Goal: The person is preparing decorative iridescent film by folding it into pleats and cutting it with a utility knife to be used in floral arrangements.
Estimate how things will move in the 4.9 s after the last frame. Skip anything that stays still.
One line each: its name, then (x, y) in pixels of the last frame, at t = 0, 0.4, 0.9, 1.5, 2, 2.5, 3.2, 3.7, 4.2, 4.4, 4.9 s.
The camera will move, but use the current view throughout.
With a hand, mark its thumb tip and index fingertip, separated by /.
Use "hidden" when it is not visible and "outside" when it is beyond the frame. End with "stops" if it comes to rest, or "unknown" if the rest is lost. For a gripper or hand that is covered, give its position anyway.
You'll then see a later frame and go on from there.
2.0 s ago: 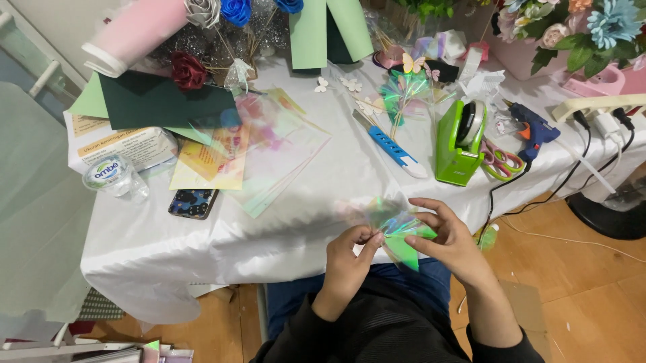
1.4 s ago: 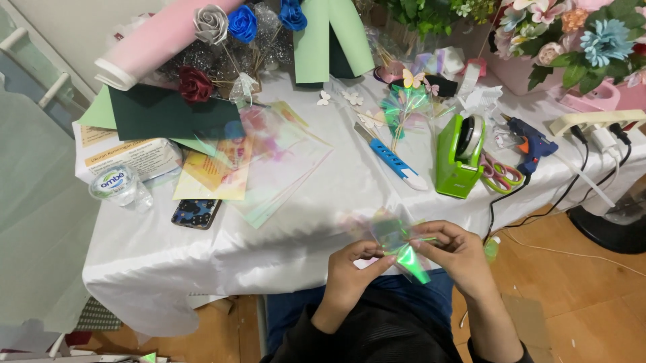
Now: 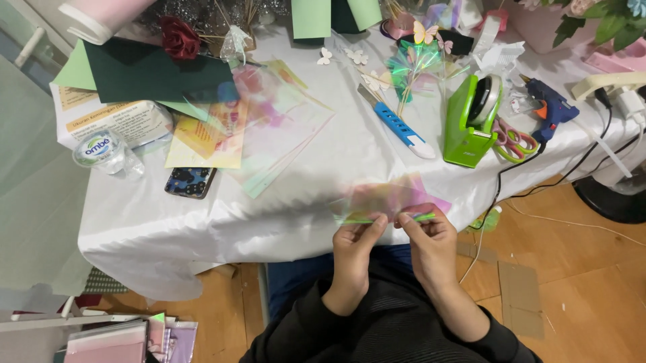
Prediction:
iridescent film piece: (394, 202) (391, 202) (413, 190) (416, 196) (396, 206) (387, 208) stops
left hand: (384, 221)/(382, 216) (388, 224)/(386, 216) (450, 337)/(462, 339) (422, 260)/(408, 239) (391, 222)/(391, 219) (391, 221)/(389, 215) (385, 218)/(386, 213) (387, 220)/(388, 216) (394, 230)/(393, 222) (393, 227)/(394, 220) (380, 220)/(382, 217)
right hand: (402, 216)/(404, 216) (398, 218)/(401, 217) (416, 207)/(419, 206) (422, 213)/(425, 218) (399, 219)/(404, 219) (389, 223)/(396, 220) (389, 224)/(395, 222) (388, 222)/(398, 219) (390, 223)/(398, 224) (395, 225)/(401, 225) (403, 223)/(421, 198)

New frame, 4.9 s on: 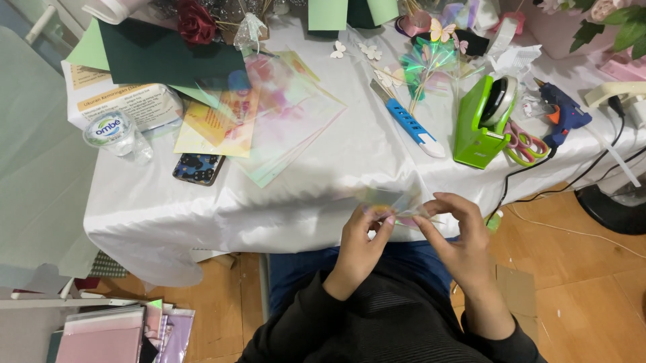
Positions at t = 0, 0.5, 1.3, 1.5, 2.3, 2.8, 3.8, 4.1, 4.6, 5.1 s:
iridescent film piece: (396, 208) (405, 215) (410, 217) (413, 220) (395, 198) (399, 203) (396, 199) (396, 199) (397, 198) (401, 199)
left hand: (390, 216)/(392, 214) (398, 223)/(395, 224) (396, 221)/(393, 221) (399, 226)/(396, 224) (390, 217)/(386, 212) (396, 221)/(394, 212) (389, 213)/(390, 212) (395, 214)/(394, 212) stops
right hand: (414, 220)/(434, 196) (416, 222)/(419, 208) (416, 220)/(419, 214) (420, 223)/(422, 215) (395, 220)/(399, 207) (400, 217)/(404, 217) (397, 221)/(403, 224) (397, 217)/(402, 220) (397, 216)/(401, 217) (399, 214)/(405, 214)

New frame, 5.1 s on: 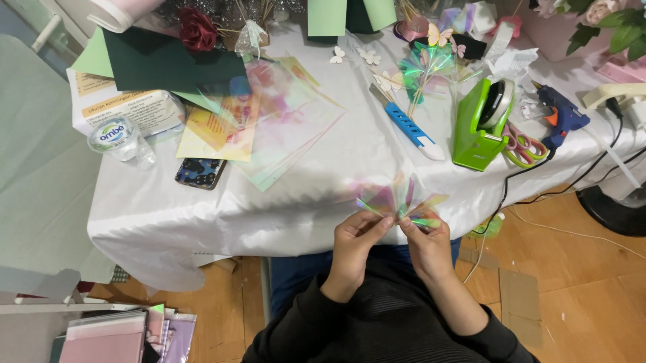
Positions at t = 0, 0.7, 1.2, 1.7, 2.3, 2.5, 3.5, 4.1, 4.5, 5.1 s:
left hand: (392, 219)/(391, 215) (392, 221)/(389, 216) (390, 218)/(388, 217) (392, 219)/(389, 219) (390, 219)/(389, 218) (391, 220)/(391, 218) (380, 217)/(371, 214) (377, 221)/(391, 220) (371, 212)/(389, 207) (372, 218)/(387, 209)
right hand: (399, 215)/(404, 215) (397, 214)/(400, 218) (397, 217)/(400, 222) (396, 214)/(402, 221) (394, 214)/(400, 220) (395, 214)/(401, 223) (399, 233)/(404, 203) (406, 223)/(407, 213) (403, 212)/(404, 212) (396, 214)/(396, 217)

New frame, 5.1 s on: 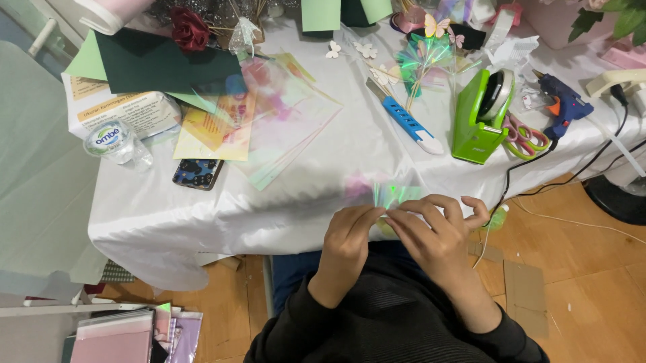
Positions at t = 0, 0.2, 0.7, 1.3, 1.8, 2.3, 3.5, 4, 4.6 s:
iridescent film piece: (394, 202) (394, 203) (400, 206) (401, 210) (403, 211) (402, 208) (389, 219) stops
left hand: (369, 215)/(384, 206) (373, 219)/(382, 206) (389, 234)/(394, 212) (390, 236)/(390, 224) (383, 234)/(388, 237) (377, 226)/(388, 232) (384, 223)/(384, 219) (384, 223)/(386, 222) (386, 223)/(386, 224)
right hand: (393, 211)/(393, 214) (395, 212)/(397, 219) (416, 216)/(403, 223) (422, 223)/(400, 228) (424, 226)/(401, 234) (423, 224)/(399, 226) (396, 223)/(399, 223) stops

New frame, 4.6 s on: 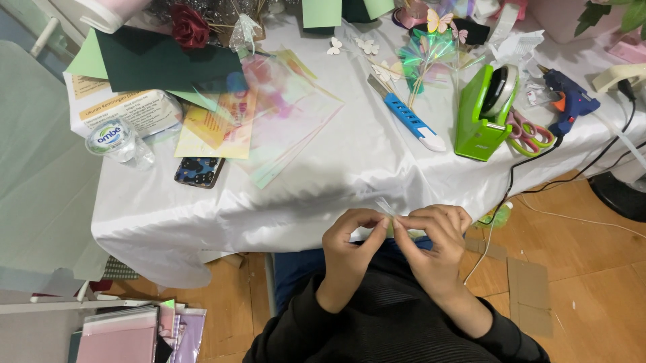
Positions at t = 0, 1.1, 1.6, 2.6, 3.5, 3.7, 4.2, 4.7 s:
iridescent film piece: (389, 218) (387, 218) (382, 228) (392, 233) (403, 210) (402, 205) (391, 200) (398, 213)
left hand: (387, 221)/(387, 222) (386, 222)/(389, 223) (390, 231)/(387, 222) (375, 219)/(385, 223) (400, 237)/(397, 213) (401, 235)/(396, 215) (386, 220)/(383, 210) (386, 214)/(387, 221)
right hand: (393, 219)/(398, 223) (392, 226)/(394, 226) (391, 228)/(391, 229) (388, 236)/(390, 235) (404, 212)/(408, 216) (399, 213)/(404, 217) (388, 224)/(386, 218) (411, 229)/(412, 227)

